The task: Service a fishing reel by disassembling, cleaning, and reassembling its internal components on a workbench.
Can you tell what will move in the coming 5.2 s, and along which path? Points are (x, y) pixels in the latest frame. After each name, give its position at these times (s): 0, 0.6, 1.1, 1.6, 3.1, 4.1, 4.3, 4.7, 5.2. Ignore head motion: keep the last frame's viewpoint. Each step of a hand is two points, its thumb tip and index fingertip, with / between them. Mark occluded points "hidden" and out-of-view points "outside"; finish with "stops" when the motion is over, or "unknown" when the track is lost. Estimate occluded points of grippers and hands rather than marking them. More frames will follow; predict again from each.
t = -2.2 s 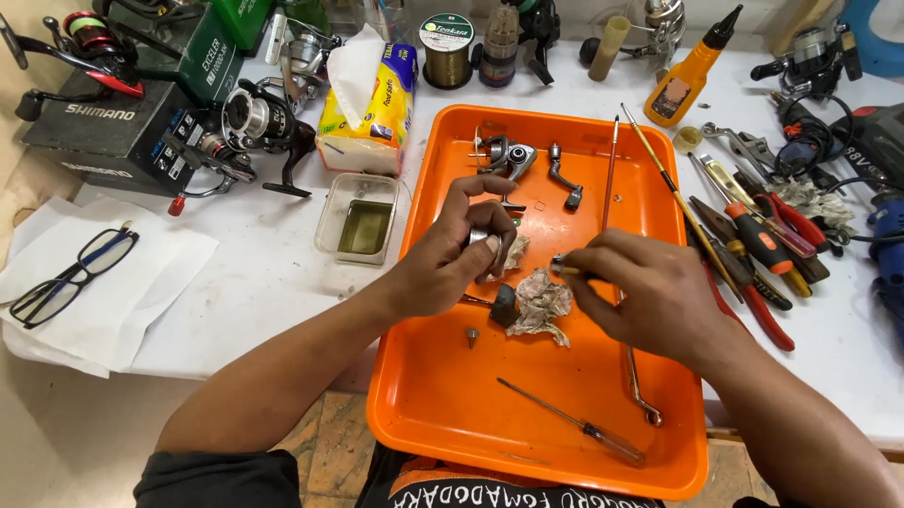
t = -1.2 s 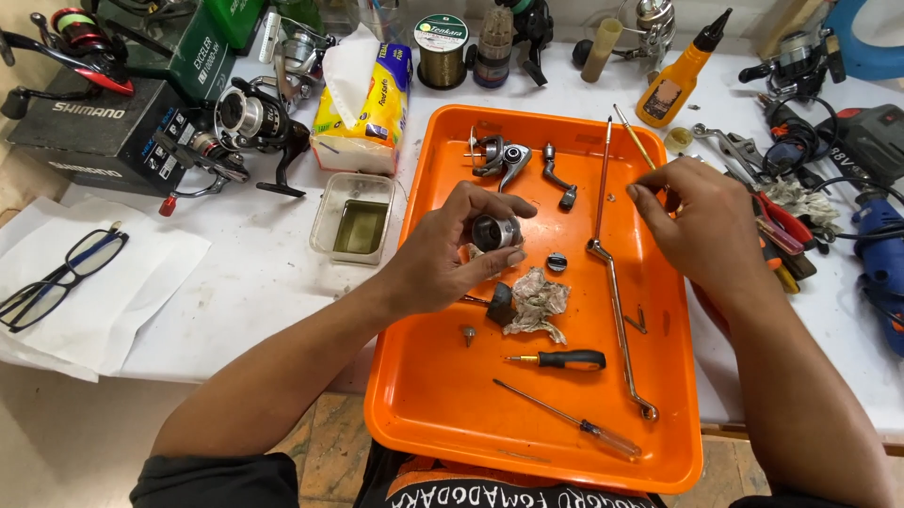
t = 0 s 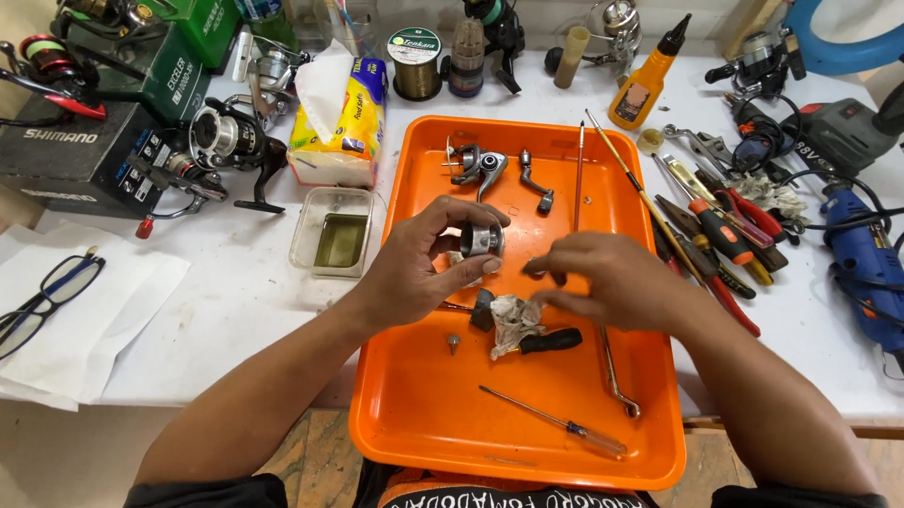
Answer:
silver reel spool: (482, 241) (472, 234) (471, 239) (474, 243) (451, 258) (464, 277) (467, 280) (474, 284) (476, 285)
yellow utility knife: (688, 181) (688, 181) (665, 178) (697, 123) (502, 261) (508, 277) (492, 277) (498, 273) (500, 277)
left hand: (499, 263)/(495, 222) (487, 260)/(481, 218) (484, 263)/(481, 225) (487, 266)/(486, 228) (494, 265)/(480, 259) (505, 302)/(497, 258) (505, 319)/(499, 260) (506, 312)/(501, 254) (506, 316)/(506, 250)
right hand: (540, 295)/(531, 275) (686, 154)/(693, 153) (661, 172)/(683, 174) (743, 95)/(729, 95) (550, 278)/(541, 274) (535, 297)/(548, 270) (540, 299)/(551, 253) (545, 298)/(565, 252) (548, 303)/(566, 256)

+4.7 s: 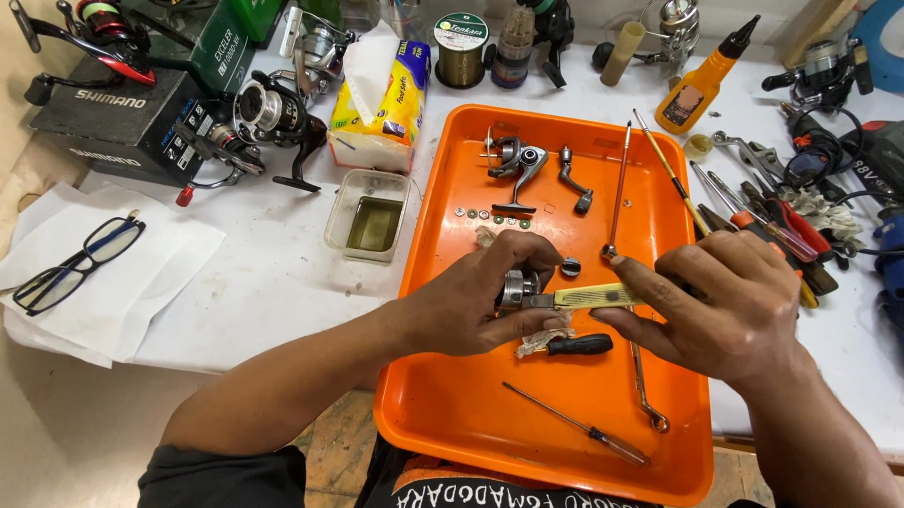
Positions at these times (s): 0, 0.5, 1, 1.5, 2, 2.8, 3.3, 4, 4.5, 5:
silver reel spool: (518, 289) (521, 291) (522, 292) (521, 290) (521, 291) (521, 290) (521, 291) (516, 322) (511, 341) (503, 354)
yellow utility knife: (590, 296) (591, 299) (593, 299) (592, 299) (594, 297) (594, 296) (594, 297) (581, 314) (577, 325) (564, 337)
left hand: (550, 323)/(550, 261) (549, 326)/(555, 258) (550, 331)/(556, 260) (545, 327)/(555, 253) (545, 324)/(555, 250) (546, 322)/(555, 247) (545, 325)/(555, 245) (529, 341)/(575, 260) (517, 355)/(589, 275) (502, 371)/(587, 295)
right hand: (592, 311)/(617, 265) (595, 316)/(618, 269) (592, 315)/(623, 272) (593, 314)/(622, 273) (593, 313)/(618, 267) (590, 311)/(620, 266) (590, 310)/(622, 266) (581, 320)/(616, 289) (573, 339)/(608, 300) (557, 345)/(595, 305)

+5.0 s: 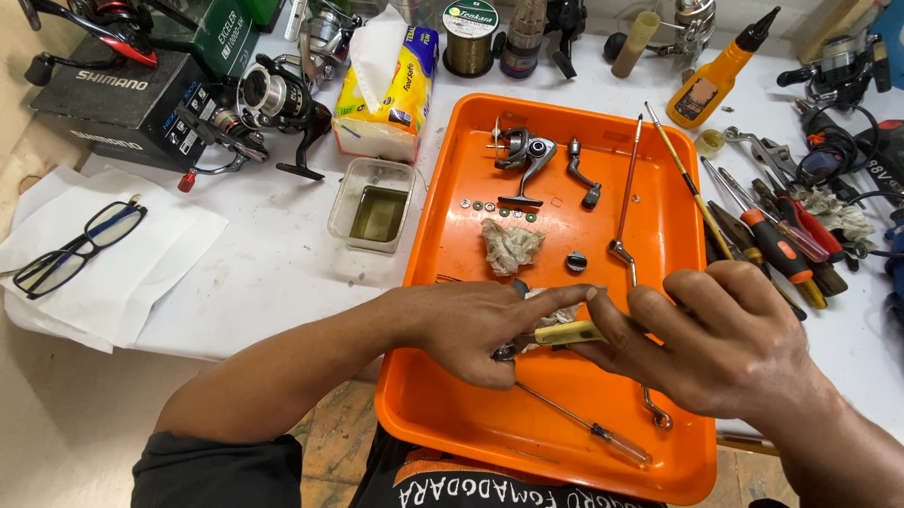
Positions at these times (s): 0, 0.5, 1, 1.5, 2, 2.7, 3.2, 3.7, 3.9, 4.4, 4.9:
silver reel spool: (508, 349) (525, 317) (523, 275) (518, 279) (518, 280) (522, 280) (522, 279) hidden hidden hidden (528, 261)
yellow utility knife: (572, 333) (605, 307) (642, 244) (591, 284) (591, 283) (589, 285) (587, 281) (589, 281) (589, 281) (586, 282) (596, 271)
left hand: (507, 366)/(595, 291) (522, 343)/(598, 262) (556, 308)/(557, 260) (538, 303)/(547, 263) (534, 297)/(554, 255) (543, 289)/(560, 253) (537, 277)/(556, 256) (540, 266)/(547, 258) (537, 262)/(546, 257) (524, 252)/(538, 245) (546, 267)/(554, 233)
right hand: (565, 341)/(604, 301) (615, 310)/(656, 272) (665, 263)/(641, 243) (599, 299)/(593, 268) (594, 298)/(598, 264) (595, 299)/(603, 274) (592, 298)/(595, 266) (591, 292)/(597, 265) (590, 297)/(598, 270) (584, 300)/(580, 268) (598, 283)/(604, 256)

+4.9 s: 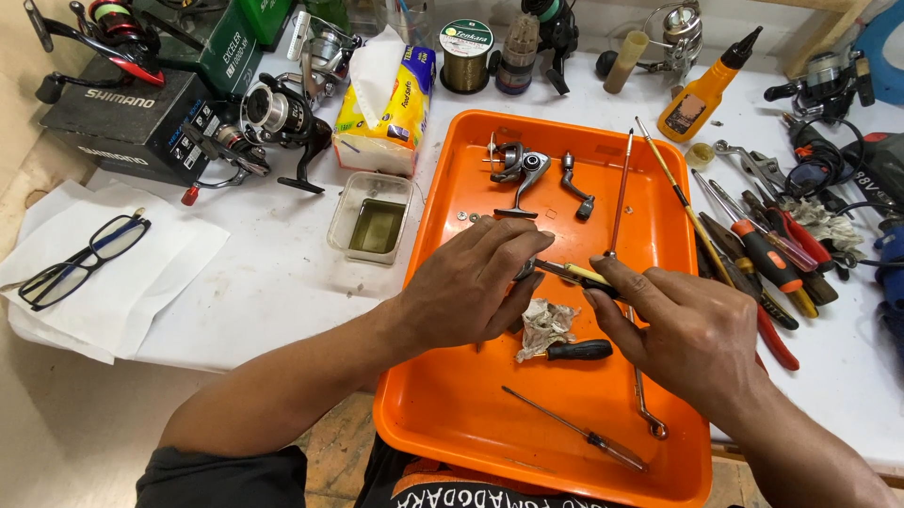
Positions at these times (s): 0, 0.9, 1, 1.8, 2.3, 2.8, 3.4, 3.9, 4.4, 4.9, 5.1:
left hand: (540, 274)/(547, 240) (544, 275)/(548, 238) (545, 277)/(548, 239) (543, 276)/(549, 233) (546, 275)/(542, 232) (532, 262)/(520, 254) (539, 277)/(549, 247) (546, 283)/(544, 254) stops
right hand: (591, 289)/(597, 263) (589, 290)/(596, 266) (591, 285)/(602, 261) (590, 288)/(599, 268) (589, 298)/(591, 273) (583, 304)/(580, 274) (602, 292)/(600, 262) (599, 294)/(596, 263) stops

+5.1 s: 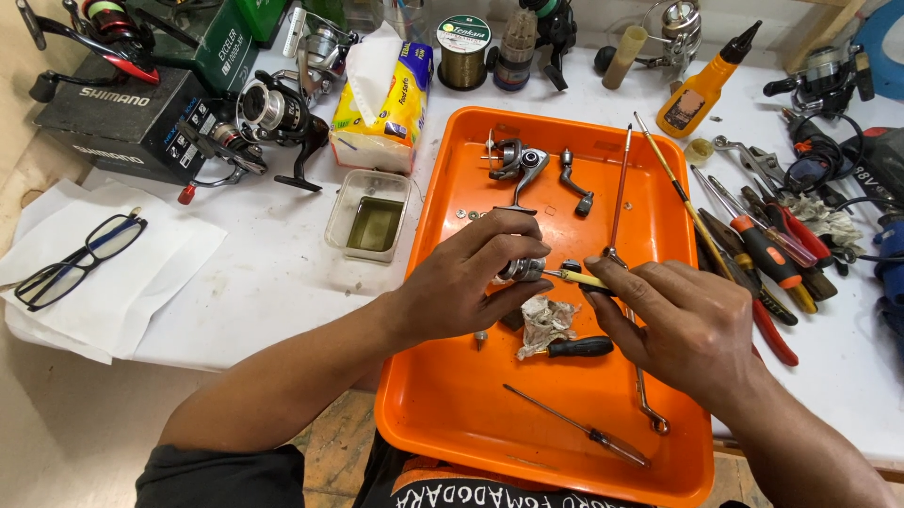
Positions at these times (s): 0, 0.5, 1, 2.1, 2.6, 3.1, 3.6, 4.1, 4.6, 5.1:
yellow utility knife: (590, 281) (599, 279) (597, 279) (595, 276) (601, 269) (596, 275) (595, 275) (594, 278) (594, 280) (609, 268)
right hand: (591, 292)/(592, 264) (601, 294)/(598, 262) (601, 292)/(598, 264) (601, 290)/(600, 262) (607, 282)/(604, 259) (603, 288)/(602, 261) (602, 289)/(601, 262) (601, 294)/(600, 263) (599, 295)/(598, 269) (613, 280)/(610, 254)

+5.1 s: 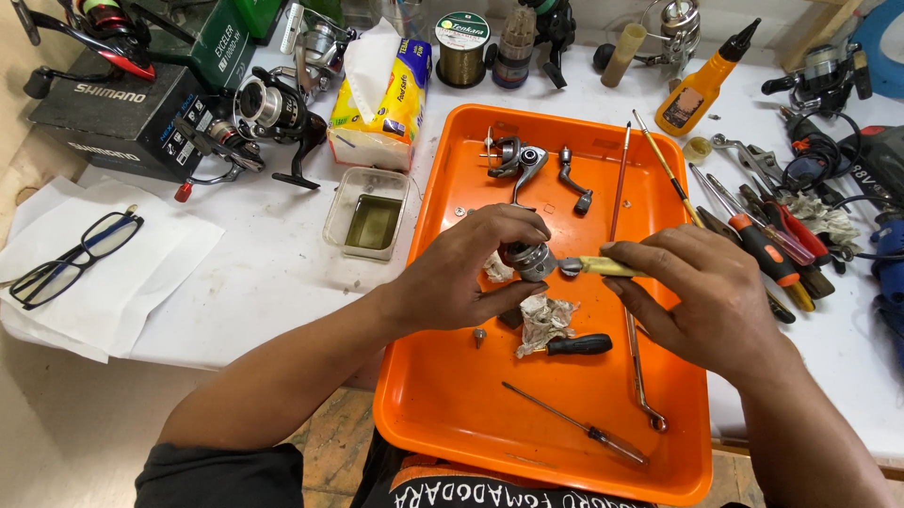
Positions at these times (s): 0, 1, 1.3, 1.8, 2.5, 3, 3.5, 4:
yellow utility knife: (607, 265) (579, 272) (573, 271) (573, 272) (571, 274) (573, 274) (573, 276) (582, 270)
left hand: (538, 288)/(538, 242) (520, 278)/(554, 231) (523, 278)/(554, 227) (521, 277)/(552, 226) (514, 274)/(546, 226) (522, 277)/(551, 219) (517, 278)/(555, 218) (532, 283)/(554, 230)
right hand: (611, 277)/(609, 251) (606, 288)/(586, 261) (597, 283)/(572, 263) (597, 285)/(568, 266) (595, 287)/(570, 266) (600, 287)/(572, 266) (600, 289)/(573, 271) (605, 277)/(585, 257)

